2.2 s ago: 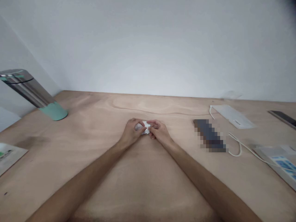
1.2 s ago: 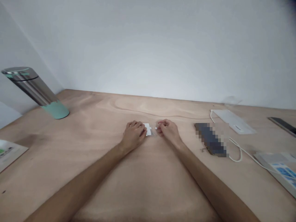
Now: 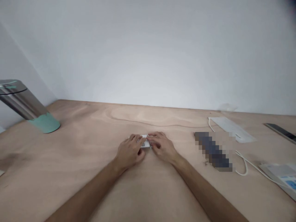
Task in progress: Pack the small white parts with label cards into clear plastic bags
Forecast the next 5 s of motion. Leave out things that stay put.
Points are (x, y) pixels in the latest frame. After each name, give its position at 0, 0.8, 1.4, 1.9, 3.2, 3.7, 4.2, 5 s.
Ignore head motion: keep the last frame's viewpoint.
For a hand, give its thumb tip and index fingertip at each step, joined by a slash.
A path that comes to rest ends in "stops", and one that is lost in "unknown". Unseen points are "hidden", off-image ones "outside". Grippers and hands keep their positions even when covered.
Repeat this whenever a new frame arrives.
clear plastic bag with label card: (144, 141) (144, 134) (146, 134) (147, 133) (144, 135) (146, 133) (146, 138) (147, 140)
left hand: (141, 148)/(147, 138) (137, 137)/(136, 130) (139, 134)/(137, 127) (137, 137)/(139, 132) (134, 136)/(136, 130) (137, 132)/(133, 127) (137, 136)/(138, 132) (148, 146)/(148, 130)
right hand: (154, 143)/(146, 138) (155, 137)/(152, 137) (155, 134)/(152, 137) (155, 134)/(157, 131) (156, 136)/(150, 133) (154, 133)/(152, 134) (153, 136)/(152, 132) (154, 139)/(150, 131)

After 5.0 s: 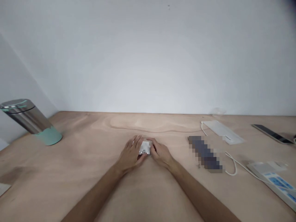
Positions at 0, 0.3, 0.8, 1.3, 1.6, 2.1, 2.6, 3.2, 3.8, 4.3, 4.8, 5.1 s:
left hand: (145, 153)/(145, 138) (146, 154)/(145, 137) (147, 154)/(147, 138) (147, 155)/(147, 138) (146, 154)/(147, 140) (146, 155)/(147, 140) (147, 155)/(149, 141) (148, 153)/(150, 142) (148, 154)/(148, 142) (147, 155)/(140, 152) stops
right hand: (151, 146)/(147, 139) (156, 145)/(152, 144) (150, 150)/(148, 147) (150, 147)/(148, 144) (150, 148)/(148, 145) (151, 149)/(147, 147) (150, 149)/(146, 148) (150, 146)/(148, 144) (149, 146)/(147, 146) (150, 147)/(149, 149) (149, 149)/(147, 150) (150, 148)/(149, 148)

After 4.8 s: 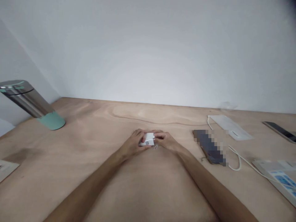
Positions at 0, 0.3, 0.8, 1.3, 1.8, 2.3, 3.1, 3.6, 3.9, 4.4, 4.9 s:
clear plastic bag with label card: (148, 139) (148, 139) (145, 139) (144, 140) (144, 139) (140, 132) (135, 130) stops
small white part: hidden hidden (153, 136) (152, 135) (154, 134) (155, 129) (150, 134) (150, 132) (151, 133) (149, 135) (148, 135)
left hand: (149, 146)/(143, 143) (149, 145)/(144, 143) (149, 145)/(144, 141) (149, 146)/(149, 136) (148, 144)/(147, 135) (139, 135)/(141, 126) (143, 139)/(148, 134) (142, 139)/(149, 129) (145, 138)/(150, 131) (144, 137)/(148, 132) (149, 139)/(149, 133)
right hand: (153, 140)/(151, 140) (153, 138)/(152, 138) (157, 137)/(158, 139) (154, 134)/(157, 135) (157, 132)/(161, 133) (161, 128)/(166, 131) (154, 131)/(153, 130) (151, 135)/(152, 131) (151, 135)/(152, 131) (150, 136)/(151, 133) (151, 137)/(153, 136)

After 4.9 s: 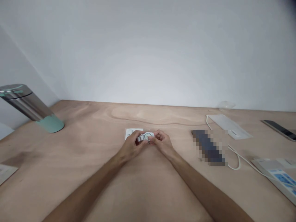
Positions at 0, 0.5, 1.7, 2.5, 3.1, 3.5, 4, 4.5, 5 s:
clear plastic bag with label card: (133, 131) (133, 131) (141, 132) (143, 136) stops
left hand: (147, 140)/(147, 134) (145, 142)/(145, 136) (145, 140)/(142, 125) (145, 142)/(144, 133) (145, 141)/(145, 135) (146, 142)/(148, 134) (146, 142)/(150, 134) (145, 141)/(147, 133) (144, 142)/(146, 137)
right hand: (150, 137)/(152, 137) (150, 136)/(149, 133) (155, 132)/(158, 130) (152, 133)/(157, 135) (151, 134)/(150, 139) (151, 137)/(148, 136) (151, 139)/(145, 137) (154, 136)/(151, 133) (157, 133)/(156, 128)

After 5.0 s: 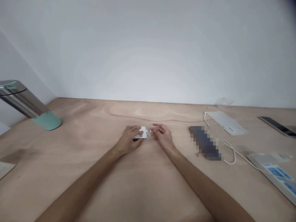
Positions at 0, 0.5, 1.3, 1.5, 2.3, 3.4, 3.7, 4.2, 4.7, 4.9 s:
left hand: (142, 138)/(144, 134) (141, 135)/(145, 133) (137, 140)/(142, 131) (134, 140)/(142, 131) (137, 132)/(136, 125) (136, 134)/(139, 123) (136, 136)/(140, 128) (135, 134)/(138, 126) (135, 125)/(136, 127) (139, 132)/(136, 125)
right hand: (155, 129)/(154, 125) (153, 133)/(148, 131) (150, 135)/(144, 131) (151, 135)/(144, 131) (152, 131)/(149, 130) (153, 130)/(155, 125) (155, 133)/(150, 128) (154, 132)/(150, 128) stops

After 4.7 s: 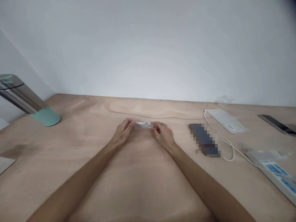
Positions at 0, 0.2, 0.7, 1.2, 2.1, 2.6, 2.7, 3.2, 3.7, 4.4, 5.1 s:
left hand: (135, 122)/(136, 124) (138, 129)/(136, 121) (137, 132)/(136, 116) (135, 133)/(139, 121) (135, 125)/(134, 119) (134, 126)/(135, 122) (133, 127)/(135, 122) (135, 131)/(139, 122) (134, 129)/(138, 124) (136, 127)/(134, 120) (140, 131)/(137, 122)

